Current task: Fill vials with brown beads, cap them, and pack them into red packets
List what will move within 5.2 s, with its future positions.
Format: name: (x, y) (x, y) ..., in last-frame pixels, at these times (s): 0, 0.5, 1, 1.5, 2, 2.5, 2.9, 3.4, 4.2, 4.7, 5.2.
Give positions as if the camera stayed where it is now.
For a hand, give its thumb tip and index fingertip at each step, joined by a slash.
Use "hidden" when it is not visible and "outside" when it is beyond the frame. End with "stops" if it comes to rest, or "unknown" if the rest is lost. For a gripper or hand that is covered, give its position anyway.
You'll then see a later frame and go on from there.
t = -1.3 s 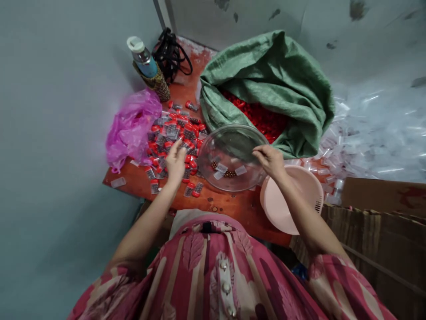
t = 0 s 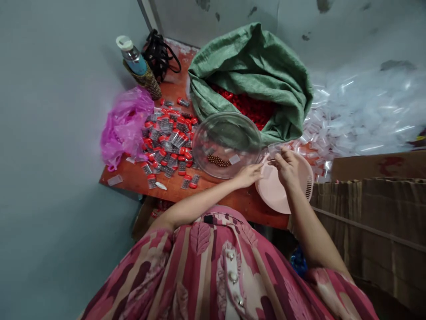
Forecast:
small clear vials: (265, 164) (224, 169) (222, 157) (209, 155) (218, 156) (226, 160) (227, 166) (220, 158) (232, 146) (235, 158) (237, 167)
red vial caps: hidden hidden hidden hidden hidden hidden hidden hidden (267, 124) (246, 154) (249, 157)
left hand: (259, 175)/(261, 164) (225, 169)/(225, 169) unknown
right hand: (274, 155)/(273, 147) (229, 173)/(225, 165) (224, 158)/(225, 159) (211, 159)/(208, 151) (217, 160)/(215, 150) (233, 158)/(227, 154) (232, 164)/(226, 161) (265, 118)/(264, 116) (268, 122)/(269, 114) (247, 159)/(243, 149) (247, 160)/(248, 152)

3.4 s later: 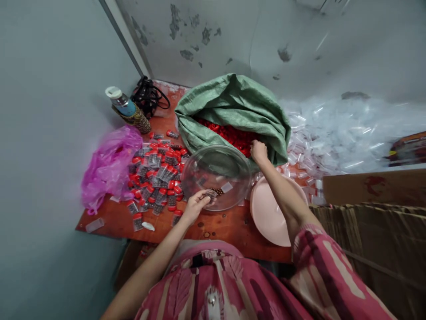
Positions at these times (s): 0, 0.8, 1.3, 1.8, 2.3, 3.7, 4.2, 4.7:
small clear vials: (210, 195) (221, 184) (224, 200) (227, 210) (225, 208) (220, 207) (218, 207) (160, 173)
red vial caps: hidden (253, 158) (236, 193) (239, 196) (234, 208) (232, 208) (224, 206) (164, 163)
left hand: (209, 198)/(211, 193) (219, 188)/(221, 181) (226, 201)/(228, 193) (224, 212)/(226, 201) (222, 211)/(224, 202) (221, 211)/(223, 201) (218, 209)/(223, 202) (162, 174)/(161, 164)
right hand: (252, 146)/(251, 144) (254, 156)/(255, 148) (237, 198)/(232, 188) (237, 200)/(238, 191) (233, 210)/(235, 193) (242, 211)/(237, 203) (224, 205)/(219, 200) (222, 184)/(222, 180)

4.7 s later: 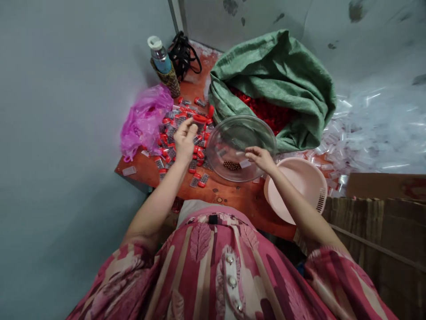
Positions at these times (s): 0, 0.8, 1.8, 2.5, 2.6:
clear vials with red caps: hidden (235, 158) (236, 154) (220, 142) (213, 139)
left hand: (197, 127)/(195, 119) (232, 158)/(234, 153) (232, 154)/(234, 150) (214, 142)/(214, 137) (209, 139)/(209, 134)
right hand: (245, 154)/(244, 151) (238, 153)/(233, 154) (239, 150)/(235, 151) (243, 143)/(237, 152) (242, 146)/(240, 153)

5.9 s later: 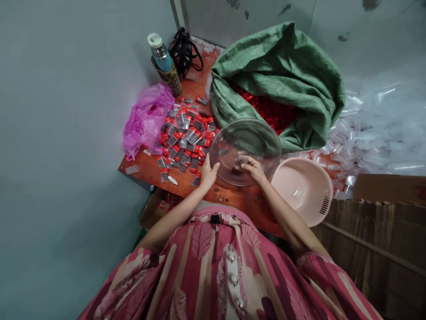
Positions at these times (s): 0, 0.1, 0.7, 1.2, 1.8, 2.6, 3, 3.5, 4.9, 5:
small clear vials: (240, 162) (241, 161) (229, 162) (238, 165) (241, 169) (244, 161) (239, 151) (254, 154) (251, 173) (250, 173)
red vial caps: hidden hidden hidden hidden hidden hidden (273, 116) (266, 146) (257, 171) (255, 171)
right hand: (241, 164)/(238, 157) (243, 164)/(241, 157) (244, 168)/(244, 165) (245, 162)/(243, 160) (245, 169)/(239, 166) (277, 121)/(274, 118) (271, 119)/(272, 118) (268, 151)/(269, 141) (266, 172)/(251, 165) (259, 172)/(247, 170)

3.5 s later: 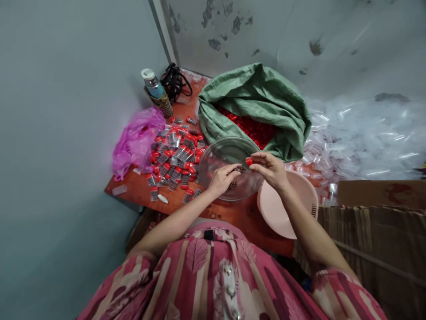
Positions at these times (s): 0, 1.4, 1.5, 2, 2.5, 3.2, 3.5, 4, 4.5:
small clear vials: (240, 169) (238, 187) (237, 187) (226, 177) (184, 155) hidden hidden hidden hidden
red vial caps: (250, 161) (243, 186) (241, 185) (231, 174) hidden hidden hidden hidden hidden
small clear vials: hidden hidden hidden hidden (288, 203) (264, 184) (246, 186) (230, 185) (239, 178)
left hand: (238, 172)/(241, 166) (238, 188)/(243, 182) (238, 188)/(244, 182) (224, 178)/(227, 171) (191, 168)/(186, 159) (214, 185)/(205, 173) (237, 187)/(238, 185) (232, 181)/(228, 181) unknown
right hand: (251, 166)/(252, 157) (249, 186)/(237, 179) (244, 186)/(234, 185) (247, 174)/(236, 173) (286, 202)/(294, 201) (264, 189)/(268, 175) (248, 193)/(249, 176) (234, 188)/(229, 179) (240, 180)/(240, 181)

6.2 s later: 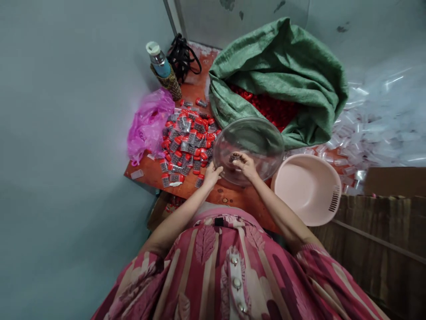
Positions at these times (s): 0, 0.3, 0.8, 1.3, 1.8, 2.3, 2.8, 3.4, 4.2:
small clear vials: (236, 158) (244, 154) (248, 168) (245, 167) (247, 164) (233, 153) (233, 152) (252, 155) (260, 188)
red vial caps: hidden hidden hidden hidden hidden hidden hidden (292, 135) (272, 186)
left hand: (223, 168)/(220, 160) (233, 163)/(230, 149) (245, 171)/(248, 163) (242, 170)/(245, 162) (243, 164)/(244, 157) (240, 160)/(237, 153) (236, 155)/(234, 152) (250, 159)/(254, 153) (260, 189)/(261, 180)
right hand: (233, 161)/(233, 154) (243, 161)/(245, 150) (255, 174)/(249, 162) (251, 176)/(251, 166) (253, 169)/(255, 164) (271, 145)/(269, 143) (273, 124)/(272, 121) (301, 130)/(295, 121) (270, 187)/(272, 180)

